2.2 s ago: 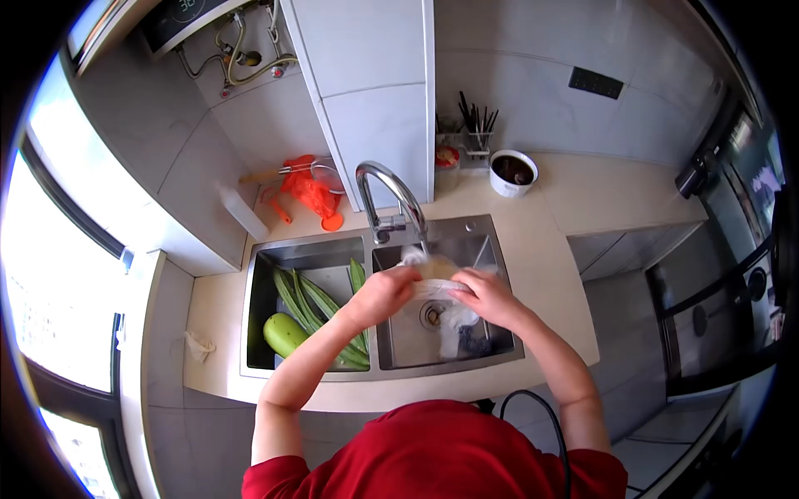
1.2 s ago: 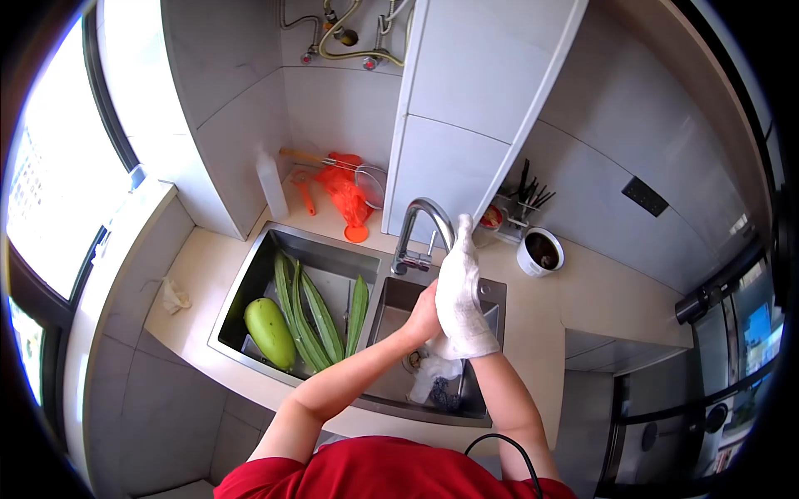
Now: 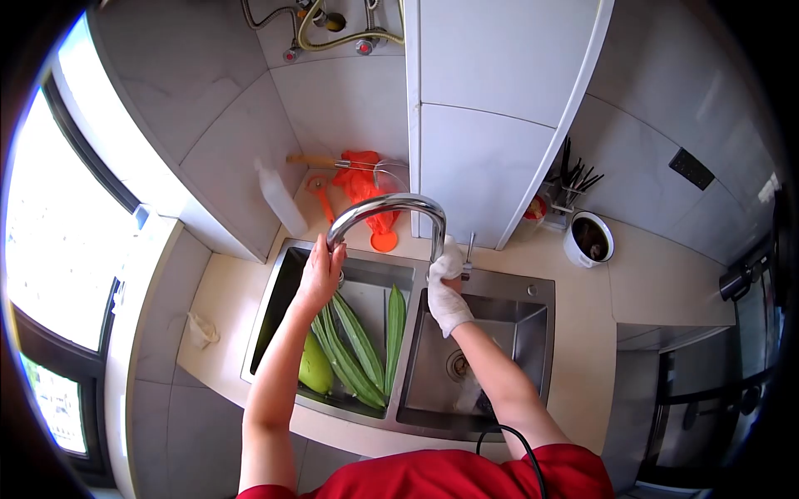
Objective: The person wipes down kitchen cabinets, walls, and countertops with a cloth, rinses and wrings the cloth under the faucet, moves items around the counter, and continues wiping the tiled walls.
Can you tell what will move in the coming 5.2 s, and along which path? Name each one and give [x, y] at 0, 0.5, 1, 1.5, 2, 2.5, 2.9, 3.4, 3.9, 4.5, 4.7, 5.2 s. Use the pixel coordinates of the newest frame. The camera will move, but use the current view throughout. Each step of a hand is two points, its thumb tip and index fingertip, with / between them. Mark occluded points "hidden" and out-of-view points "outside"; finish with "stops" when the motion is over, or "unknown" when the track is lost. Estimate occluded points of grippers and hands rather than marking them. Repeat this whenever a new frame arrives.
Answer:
white cleaning cloth: [447, 287] [435, 240] [446, 292] [450, 277] [448, 290] [492, 304] [480, 293] [432, 267] [470, 286] [475, 272] [516, 277] [553, 383]
curved chrome faucet spout: [390, 202] [383, 195] [393, 192] [392, 188] [394, 188] [392, 189] [392, 190] [392, 189] [393, 190] [389, 192] [386, 192] [394, 187]
left hand: [342, 247]/[336, 247] [344, 232]/[337, 231] [344, 225]/[340, 223] [345, 217]/[339, 216] [348, 214]/[341, 216] [348, 210]/[341, 214] [348, 208]/[339, 214] [350, 208]/[341, 213] [347, 213]/[340, 217] [345, 209]/[337, 208] [343, 207]/[338, 205] [343, 208]/[331, 212]
right hand: [441, 254]/[437, 253] [409, 231]/[434, 209] [437, 297]/[438, 278] [439, 281]/[444, 265] [437, 298]/[440, 272] [477, 290]/[486, 275] [462, 280]/[469, 272] [432, 284]/[437, 264] [491, 290]/[494, 274] [474, 279]/[477, 264] [531, 283]/[536, 271] [546, 410]/[552, 398]

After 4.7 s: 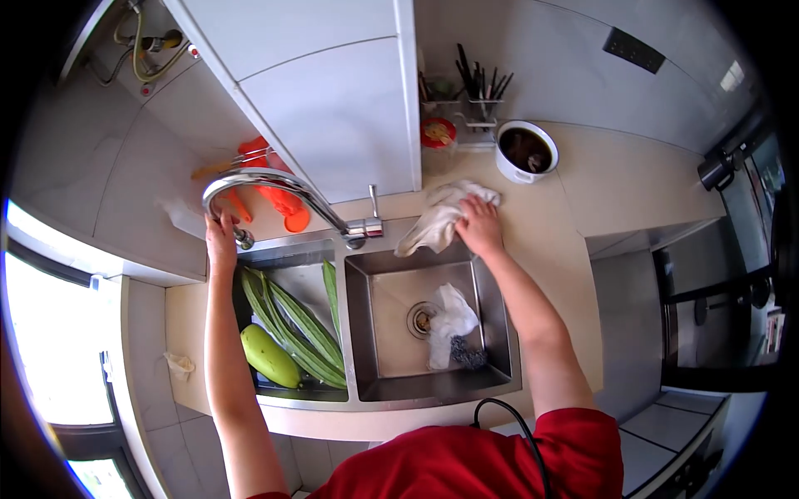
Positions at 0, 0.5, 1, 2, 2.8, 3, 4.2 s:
white cleaning cloth: [442, 216] [516, 326] [558, 323] [485, 252] [319, 208] [277, 184] hidden
curved chrome faucet spout: [265, 177] [273, 166] [274, 174] [266, 205] [308, 207] [311, 207] [291, 226]
left hand: [225, 211]/[223, 210] [226, 211]/[222, 218] [224, 220]/[221, 225] [273, 309]/[261, 316] [328, 330]/[316, 314] [329, 329]/[317, 315] [306, 332]/[293, 329]
right hand: [462, 218]/[464, 203] [516, 359]/[520, 344] [554, 311]/[578, 300] [484, 234]/[485, 215] [344, 210]/[342, 208] [302, 176]/[300, 178] unknown

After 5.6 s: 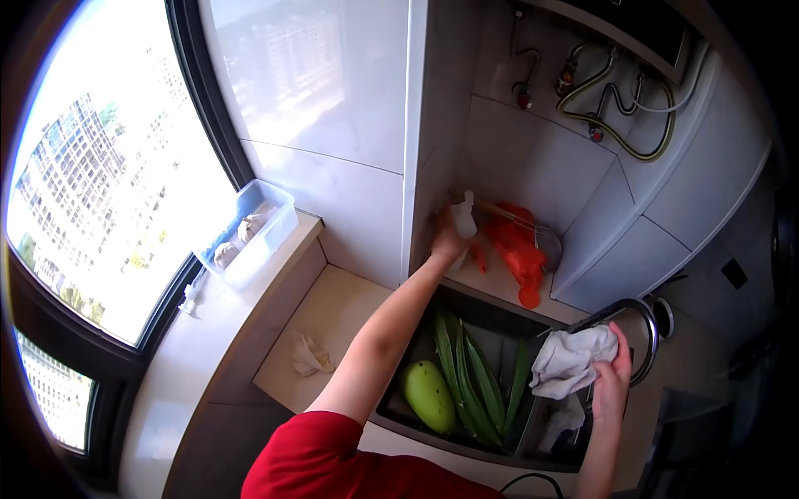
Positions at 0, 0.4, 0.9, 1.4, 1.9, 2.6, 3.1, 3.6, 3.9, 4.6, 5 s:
white cleaning cloth: [571, 358] [536, 367] [476, 302] [398, 359] [300, 322] [333, 327] stops
white pump bottle with red label: [461, 227] [458, 236] [446, 300] [339, 351] [182, 317] [142, 297] [128, 252] [182, 133] [215, 132] [244, 147] [231, 146]
clear plastic tub with garlic: [246, 233] [246, 233] [246, 233] [246, 233] [246, 233] [233, 237] [249, 254] stops
left hand: [475, 237]/[448, 198] [474, 242]/[456, 196] [476, 315]/[431, 268] [340, 401]/[337, 361] [167, 339]/[165, 304] [132, 310]/[132, 286] [119, 267]/[123, 238] [174, 146]/[170, 128] [207, 150]/[211, 120] [232, 160]/[243, 137] [218, 156]/[231, 133]
right hand: [597, 365]/[612, 324] [560, 362]/[567, 329] [444, 342]/[476, 305] [375, 394]/[362, 348] [262, 268]/[265, 273] [236, 268]/[218, 255] [191, 253]/[191, 225] [180, 137]/[202, 97] [227, 144]/[237, 112] [249, 157]/[263, 132] [250, 174]/[266, 157]

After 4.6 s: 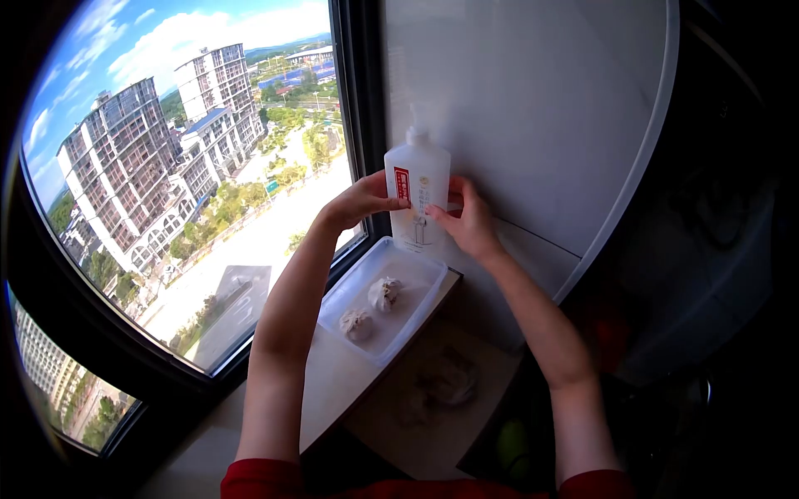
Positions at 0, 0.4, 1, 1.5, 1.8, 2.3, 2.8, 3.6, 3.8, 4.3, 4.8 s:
white cleaning cloth: [449, 379] [449, 379] [449, 379] [449, 379] [449, 379] [449, 379] [449, 379] [449, 379] [449, 379] [449, 379] [459, 401]
white pump bottle with red label: [418, 192] [407, 188] [409, 185] [413, 209] [406, 222] stops
clear plastic tub with garlic: [381, 302] [381, 302] [348, 316] [356, 321] [356, 321] [356, 321] [356, 321] [356, 321] [353, 321] [356, 310] [357, 299]
left hand: [408, 206]/[412, 179] [397, 198]/[400, 171] [402, 199]/[402, 164] [413, 222]/[395, 193] [409, 235]/[385, 210] [406, 234]/[401, 208] [387, 204]/[395, 202] [311, 331]/[271, 297] [339, 370]/[287, 325] [337, 347]/[292, 306] [432, 432]/[432, 409]
right hand: [429, 208]/[444, 182] [432, 228]/[441, 210] [403, 283]/[406, 277] [424, 233]/[434, 210] [423, 240]/[428, 223] [431, 253]/[435, 234] [422, 250]/[440, 233] [417, 285]/[430, 269] [397, 302]/[419, 274] [432, 310]/[441, 289] [464, 415]/[466, 408]

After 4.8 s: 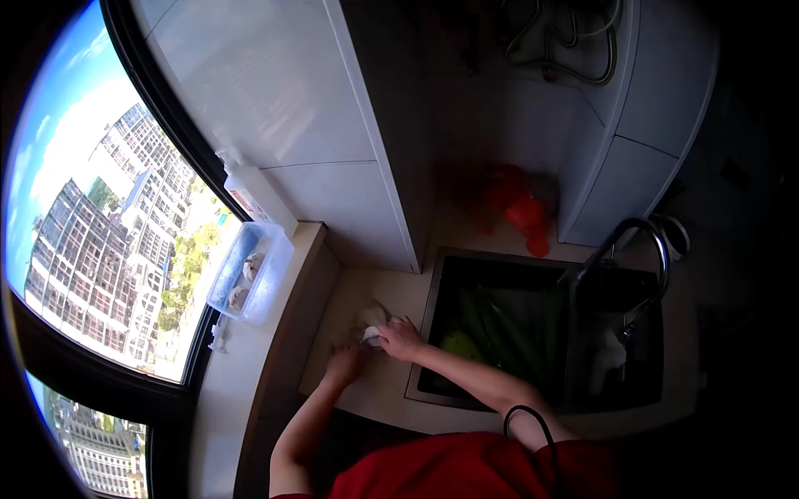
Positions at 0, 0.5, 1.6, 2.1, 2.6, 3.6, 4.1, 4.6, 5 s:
white cleaning cloth: [373, 327] [428, 250] [410, 64] [397, 73] [401, 83] [440, 174] [442, 198] [447, 243] [498, 225]
left hand: [367, 365]/[358, 343] [344, 320]/[348, 319] [323, 157]/[311, 130] [386, 84]/[318, 53] [377, 93]/[314, 58] [378, 102]/[318, 65] [372, 105]/[313, 70] [375, 100]/[326, 66] [484, 204]/[483, 196]
right hand: [381, 338]/[382, 331] [429, 255]/[426, 251] [403, 65]/[384, 29] [386, 89]/[398, 68] [384, 121]/[383, 108] [423, 193]/[426, 184] [425, 200]/[426, 196] [438, 257]/[440, 251] [495, 225]/[493, 217]

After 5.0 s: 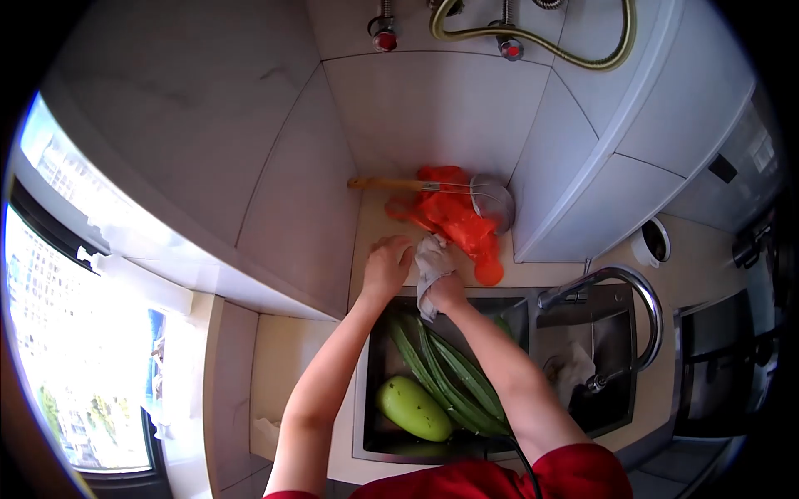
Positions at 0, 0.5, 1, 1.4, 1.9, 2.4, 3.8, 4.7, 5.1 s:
white cleaning cloth: [432, 268] [438, 259] [420, 256] stops
orange peeler with round head: [406, 213] [410, 215] [390, 224] [391, 288] [401, 344] [391, 382] [489, 448] [405, 336] [382, 257]
round orange lid: [489, 273] [489, 273] [489, 273] [487, 273] [485, 275] [464, 280] [492, 407] [408, 301] [381, 234]
left hand: [408, 250]/[406, 238] [421, 218]/[420, 217] [391, 219]/[393, 217] [389, 295]/[398, 289] [398, 358]/[408, 351] [390, 395]/[400, 389] [496, 471]/[469, 438] [407, 319]/[403, 307] [379, 240]/[375, 238]
right hand: [427, 270]/[423, 260] [431, 257]/[427, 237] [417, 235]/[415, 220] [482, 279]/[494, 265] [484, 286]/[507, 263] [466, 304]/[467, 291] [523, 434]/[516, 410] [473, 315]/[467, 305] [457, 208]/[452, 204]

